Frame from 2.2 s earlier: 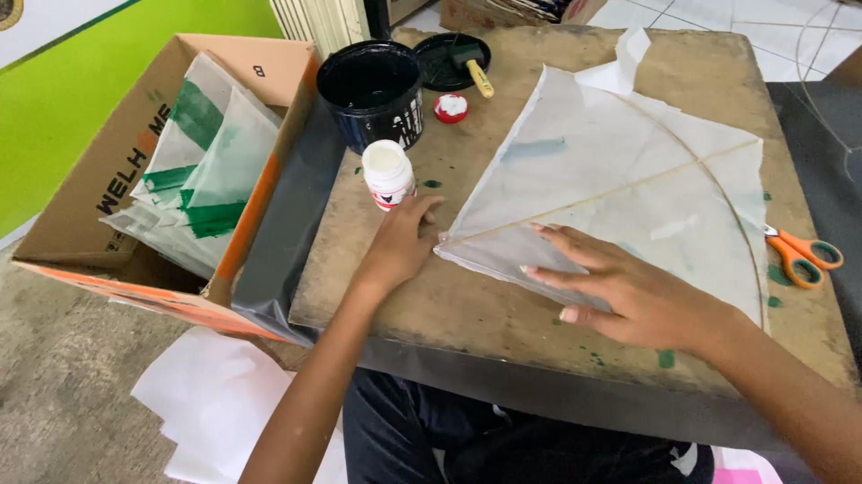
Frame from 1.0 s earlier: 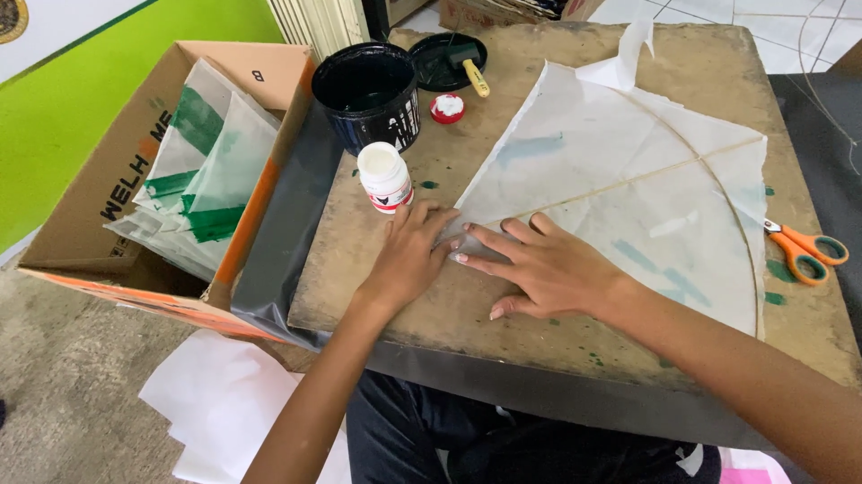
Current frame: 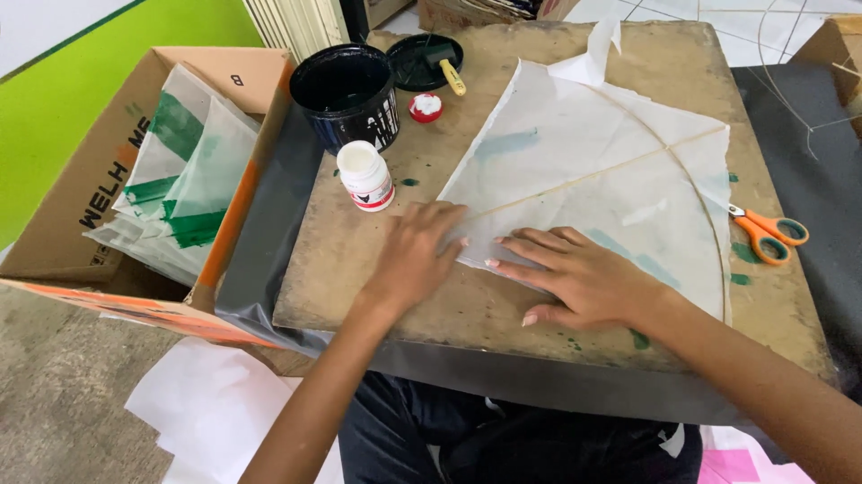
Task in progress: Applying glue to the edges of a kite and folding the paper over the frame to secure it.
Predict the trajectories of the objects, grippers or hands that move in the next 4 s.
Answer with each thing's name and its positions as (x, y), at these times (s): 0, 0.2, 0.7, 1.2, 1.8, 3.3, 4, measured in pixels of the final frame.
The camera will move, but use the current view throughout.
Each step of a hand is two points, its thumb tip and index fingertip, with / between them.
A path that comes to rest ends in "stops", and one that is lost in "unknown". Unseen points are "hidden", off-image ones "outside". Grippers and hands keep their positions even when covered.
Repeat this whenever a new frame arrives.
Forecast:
white glue jar with red label: (365, 176) (365, 176) (365, 176) (365, 176) (365, 175) (394, 200) (382, 192)
left hand: (459, 241)/(468, 211) (473, 244)/(482, 214) (475, 237)/(478, 207) (456, 219)/(462, 191) (334, 168)/(338, 146) (393, 222)/(385, 171) (386, 212)/(368, 162)
right hand: (520, 324)/(490, 264) (524, 328)/(497, 266) (574, 348)/(545, 282) (563, 273)/(546, 207) (368, 179)/(357, 153) (421, 241)/(398, 220) (386, 214)/(380, 206)

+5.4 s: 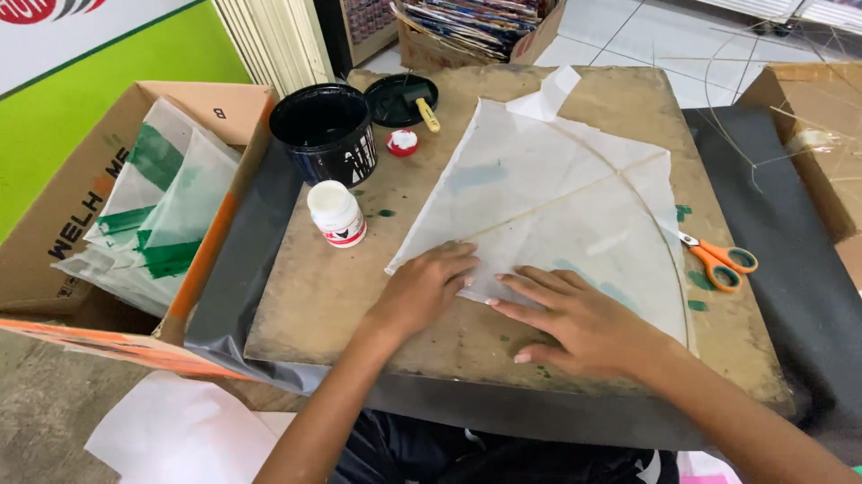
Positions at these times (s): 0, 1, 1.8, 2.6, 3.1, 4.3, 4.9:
left hand: (465, 279)/(480, 260) (448, 281)/(460, 247) (456, 285)/(461, 251) (448, 265)/(457, 249) (462, 269)/(470, 253) (506, 287)/(516, 265) (510, 285)/(516, 261)
right hand: (511, 359)/(493, 307) (490, 347)/(473, 297) (528, 359)/(494, 297) (547, 376)/(516, 312) (562, 356)/(524, 300) (615, 389)/(584, 326) (578, 368)/(545, 305)

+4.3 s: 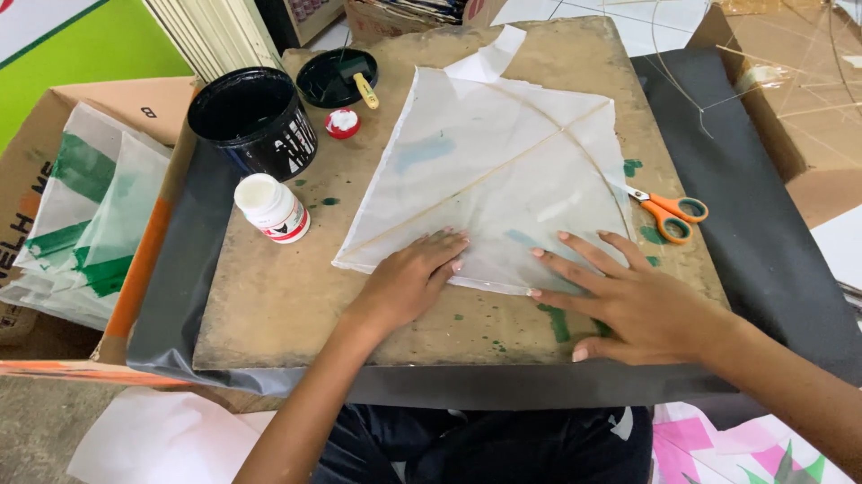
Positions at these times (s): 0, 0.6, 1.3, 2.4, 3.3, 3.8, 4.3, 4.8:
white glue jar with red label: (273, 210) (273, 210) (273, 210) (273, 210) (264, 209) (287, 208) (289, 215) (292, 217)
left hand: (456, 265)/(467, 241) (462, 262)/(467, 236) (511, 270)/(519, 247) (485, 251)/(489, 230) (220, 216)/(227, 198) (250, 212)/(254, 178) (279, 232)/(258, 189) (289, 237)/(269, 196)
right hand: (568, 356)/(534, 296) (530, 339)/(494, 279) (563, 349)/(531, 288) (578, 288)/(554, 240) (272, 224)/(250, 192) (282, 230)/(269, 221) (314, 251)/(300, 230) (316, 260)/(300, 233)

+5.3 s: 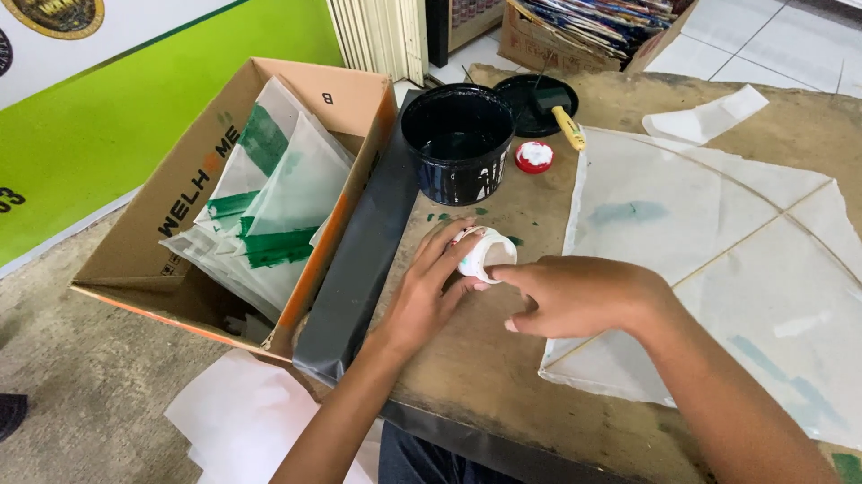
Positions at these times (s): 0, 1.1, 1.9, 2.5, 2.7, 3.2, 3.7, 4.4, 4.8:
white paper kite with bamboo frame: (707, 269) (707, 269) (707, 269) (716, 282) (726, 277) (715, 270) (727, 282) (735, 285) (735, 287)
white glue jar with red label: (485, 255) (470, 244) (453, 239) stops
left hand: (486, 280)/(486, 231) (475, 262)/(464, 217) (707, 356)/(709, 303) (829, 393)/(799, 325) (804, 385)/(781, 322) (756, 362)/(736, 295) (719, 334)/(718, 280) (707, 359)/(693, 309) (704, 345)/(702, 300)
right hand: (511, 319)/(485, 278) (522, 274)/(489, 247) outside/(800, 325) outside outside outside outside/(818, 415) outside/(742, 413) outside/(726, 410)

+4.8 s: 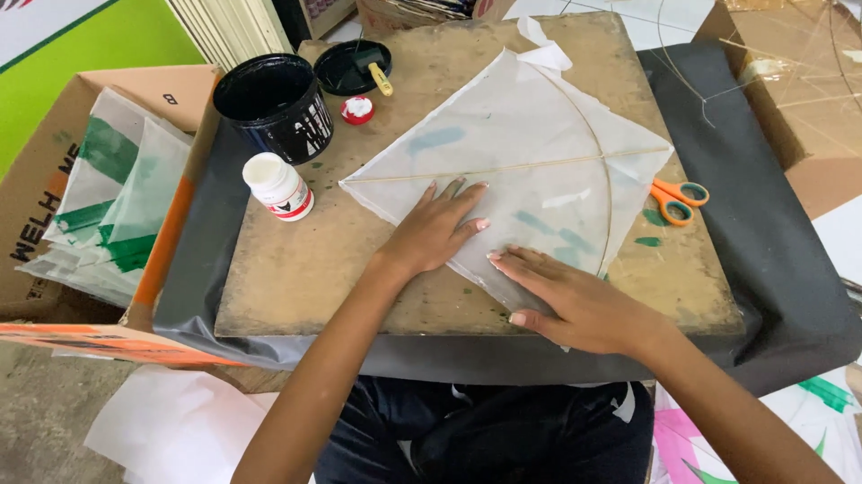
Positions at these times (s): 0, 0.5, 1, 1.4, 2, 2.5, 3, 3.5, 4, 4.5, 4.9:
white paper kite with bamboo frame: (516, 175) (512, 174) (507, 177) (503, 175) (507, 165) (494, 134) stops
left hand: (484, 219)/(487, 189) (478, 248)/(474, 209) (477, 248)/(474, 207) (471, 229)/(473, 201) (485, 210)/(483, 182) (464, 194)/(468, 168) (474, 223)/(485, 201) (472, 221)/(481, 199) (472, 221)/(481, 199) (479, 222)/(487, 202) (488, 218)/(488, 193)
right hand: (511, 317)/(491, 257) (502, 347)/(485, 289) (557, 386)/(534, 325) (536, 351)/(514, 282) (528, 334)/(513, 268) (500, 275)/(492, 227) (499, 308)/(486, 258) (530, 338)/(519, 284) (508, 327)/(495, 267) (562, 302)/(538, 259) (539, 275)/(522, 245)

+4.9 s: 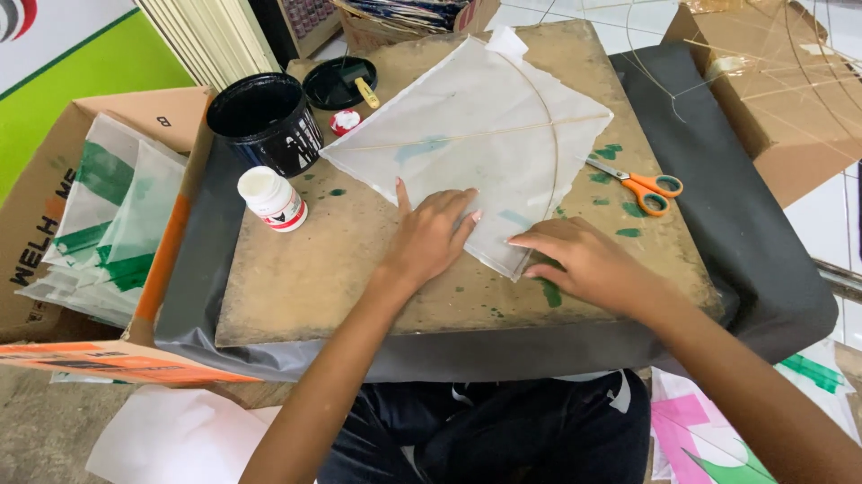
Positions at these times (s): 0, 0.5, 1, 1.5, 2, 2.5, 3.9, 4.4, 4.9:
left hand: (476, 216)/(475, 193) (468, 222)/(471, 201) (467, 259)/(481, 230) (515, 264)/(523, 248) (529, 267)/(530, 254) (529, 253)/(528, 249) (533, 255)/(531, 254) (524, 253)/(527, 248) (504, 246)/(513, 244)
right hand: (527, 269)/(509, 240) (506, 264)/(494, 223) (521, 267)/(509, 221) (567, 261)/(554, 220) (567, 273)/(557, 230) (556, 274)/(547, 233) (558, 267)/(545, 229) (567, 269)/(560, 208) (565, 272)/(557, 218)

